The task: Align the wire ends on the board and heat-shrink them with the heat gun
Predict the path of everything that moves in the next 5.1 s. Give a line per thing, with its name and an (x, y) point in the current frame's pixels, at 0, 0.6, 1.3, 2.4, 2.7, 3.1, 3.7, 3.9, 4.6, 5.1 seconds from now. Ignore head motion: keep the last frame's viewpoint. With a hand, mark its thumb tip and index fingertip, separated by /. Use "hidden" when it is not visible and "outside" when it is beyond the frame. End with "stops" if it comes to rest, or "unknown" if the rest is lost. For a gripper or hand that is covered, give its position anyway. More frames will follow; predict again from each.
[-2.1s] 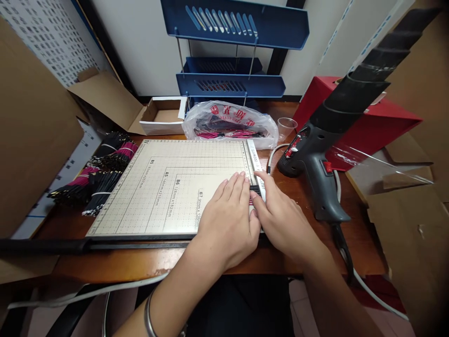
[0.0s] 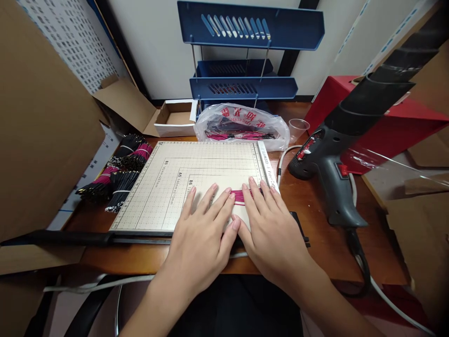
left hand: (235, 220)/(238, 195) (241, 221)/(231, 192) (242, 226)/(236, 195) (234, 223)/(233, 201) (237, 204)/(235, 207) (237, 201)/(235, 206) (232, 213)/(229, 191) (239, 218)/(233, 190) (248, 224)/(236, 190) (257, 225)/(243, 190)

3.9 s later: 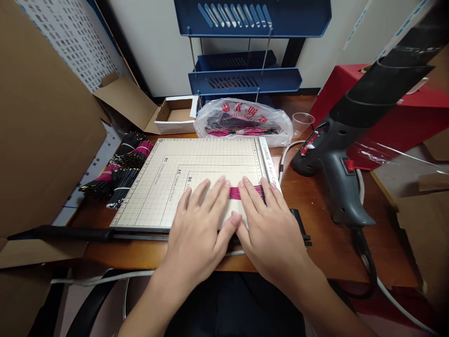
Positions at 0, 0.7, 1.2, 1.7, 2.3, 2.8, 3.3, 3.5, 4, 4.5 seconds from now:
bunch of pink wires with black ends: (242, 193) (243, 192) (244, 193) (257, 194) stops
left hand: (237, 214)/(231, 186) (245, 220)/(234, 186) (255, 222)/(242, 186) (272, 232)/(251, 188) stops
right hand: (235, 213)/(238, 184) (236, 211)/(238, 184) (238, 211)/(242, 181) (279, 206)/(278, 175) (274, 204)/(273, 171) (271, 193)/(274, 173) (272, 186)/(275, 164) (271, 187)/(271, 167) (268, 178)/(270, 159) (269, 179)/(271, 162)

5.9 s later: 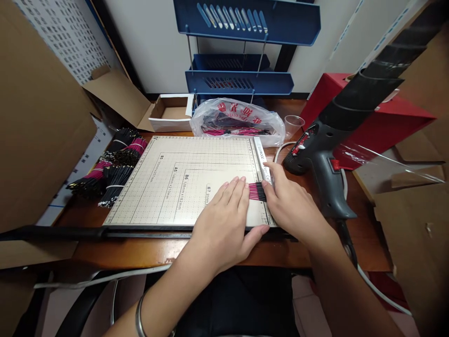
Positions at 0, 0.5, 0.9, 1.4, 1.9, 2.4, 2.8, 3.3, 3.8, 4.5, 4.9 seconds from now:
right hand: (265, 182)/(263, 168) (268, 193)/(266, 172) (269, 196)/(266, 176) (268, 196)/(266, 180) (268, 193)/(270, 175) (272, 195)/(270, 174) (266, 196)/(268, 177) (268, 195)/(268, 179) (268, 194)/(266, 179) (264, 176)/(263, 165) (320, 175)/(336, 155)

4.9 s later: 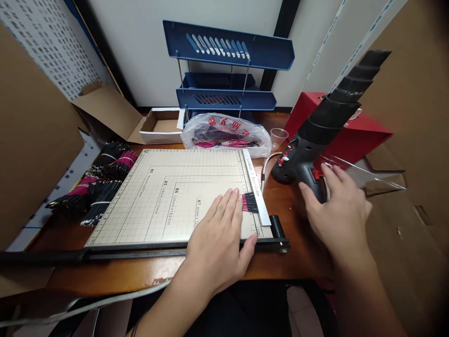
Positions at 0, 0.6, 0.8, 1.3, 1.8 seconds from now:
dark grey heat gun: (314, 139) (314, 139) (316, 137) (307, 145) (349, 136)
bunch of pink wires with black ends: (245, 202) (236, 203) stops
left hand: (256, 234)/(243, 197) (219, 204)/(214, 197) (212, 200)/(204, 210) (213, 199)/(204, 211) (203, 198)/(200, 213)
right hand: (303, 184)/(316, 165) (305, 174)/(319, 156) (336, 133)/(294, 129) (333, 130)/(282, 128) (298, 133)/(280, 142)

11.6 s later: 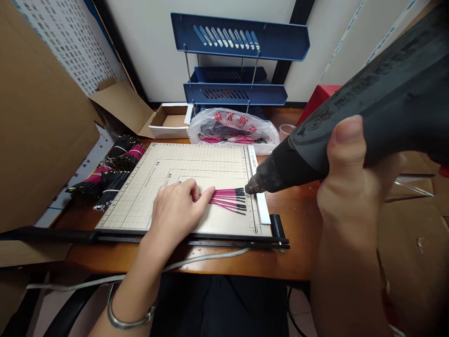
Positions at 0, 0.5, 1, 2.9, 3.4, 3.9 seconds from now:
dark grey heat gun: hidden hidden (377, 112) hidden (306, 129) (294, 143)
left hand: (211, 190)/(194, 204) (212, 189)/(194, 204) (205, 186)/(187, 204) (204, 199)/(189, 220) unknown

